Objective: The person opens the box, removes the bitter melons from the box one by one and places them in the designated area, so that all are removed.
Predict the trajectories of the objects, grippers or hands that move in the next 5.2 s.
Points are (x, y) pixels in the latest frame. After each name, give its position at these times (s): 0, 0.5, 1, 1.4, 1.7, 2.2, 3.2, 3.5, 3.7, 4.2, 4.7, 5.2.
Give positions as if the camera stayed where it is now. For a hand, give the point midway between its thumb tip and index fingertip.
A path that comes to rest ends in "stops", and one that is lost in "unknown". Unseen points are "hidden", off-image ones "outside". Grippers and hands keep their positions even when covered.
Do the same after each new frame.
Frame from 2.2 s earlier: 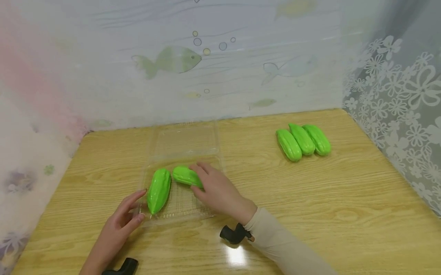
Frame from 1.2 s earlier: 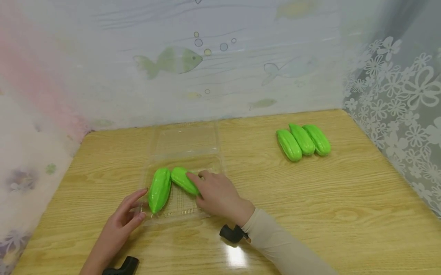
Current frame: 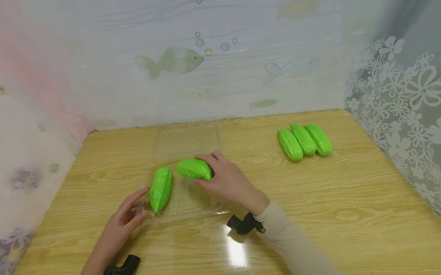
green bitter melon: (194, 170) (208, 165) (223, 156) (234, 151) (242, 146) (260, 142) (261, 140) (265, 139) (265, 139) (267, 143) (271, 144) (275, 144)
right hand: (194, 170) (209, 163) (223, 149) (232, 137) (240, 132) (255, 130) (260, 139) (263, 138) (264, 137) (264, 139) stops

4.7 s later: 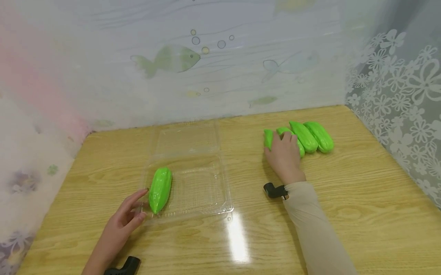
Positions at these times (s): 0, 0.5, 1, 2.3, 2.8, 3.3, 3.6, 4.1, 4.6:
right hand: (268, 140) (266, 139) (270, 139) (271, 134) (253, 142) (229, 151) (213, 157) (189, 169) (172, 171)

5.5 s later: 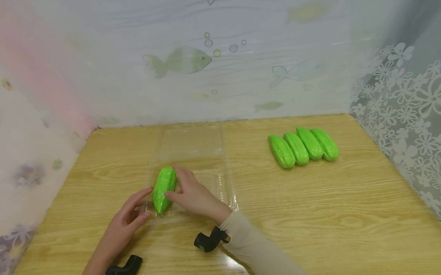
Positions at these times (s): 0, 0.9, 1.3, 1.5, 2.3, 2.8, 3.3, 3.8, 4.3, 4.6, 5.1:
green bitter melon: (165, 189) (162, 194) (164, 191) (167, 189) (166, 179) (173, 169) (190, 158) (202, 155) (218, 149) (226, 146) (239, 145)
right hand: (167, 179) (155, 193) (155, 200) (158, 199) (159, 184) (171, 173) (191, 157) (207, 139) (223, 129) (230, 126) (242, 124)

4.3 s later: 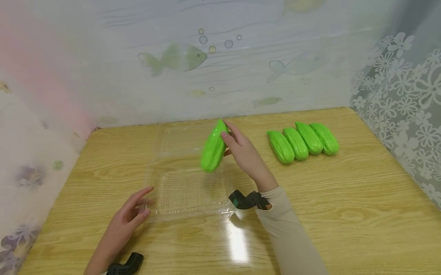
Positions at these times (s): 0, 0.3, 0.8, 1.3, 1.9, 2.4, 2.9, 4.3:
green bitter melon: (215, 147) (224, 143) (236, 142) (250, 143) (258, 145) (264, 142) (264, 146) (266, 152)
right hand: (220, 126) (226, 123) (239, 121) (249, 122) (251, 132) (257, 128) (257, 133) (255, 142)

